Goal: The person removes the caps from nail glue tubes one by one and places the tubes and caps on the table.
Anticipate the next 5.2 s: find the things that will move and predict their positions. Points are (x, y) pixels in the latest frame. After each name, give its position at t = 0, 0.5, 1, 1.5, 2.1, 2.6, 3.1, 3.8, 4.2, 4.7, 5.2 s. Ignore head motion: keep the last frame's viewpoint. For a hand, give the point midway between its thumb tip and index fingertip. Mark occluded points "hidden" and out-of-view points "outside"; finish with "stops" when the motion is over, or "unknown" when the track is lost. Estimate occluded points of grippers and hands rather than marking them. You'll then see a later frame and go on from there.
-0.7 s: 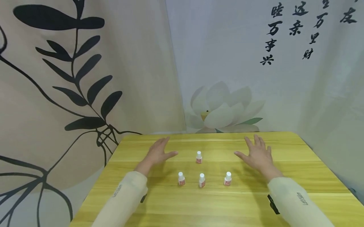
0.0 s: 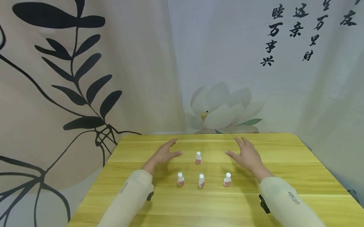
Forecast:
left hand: (176, 145) (180, 147) (185, 151) (188, 153) (193, 155) (196, 158) (196, 160) stops
right hand: (228, 144) (219, 143) (211, 144) (205, 146) (201, 147) (198, 149) (196, 151) (194, 154) stops

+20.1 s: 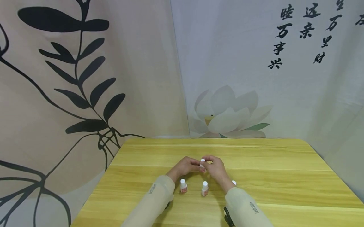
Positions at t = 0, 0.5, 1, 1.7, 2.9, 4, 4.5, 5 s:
white nail glue cap with brush: (203, 161) (203, 160) (204, 157) (206, 155) (208, 155) (212, 152) (217, 152) (218, 153)
right hand: (198, 160) (198, 161) (199, 157) (201, 156) (203, 155) (208, 150) (213, 151) (214, 152)

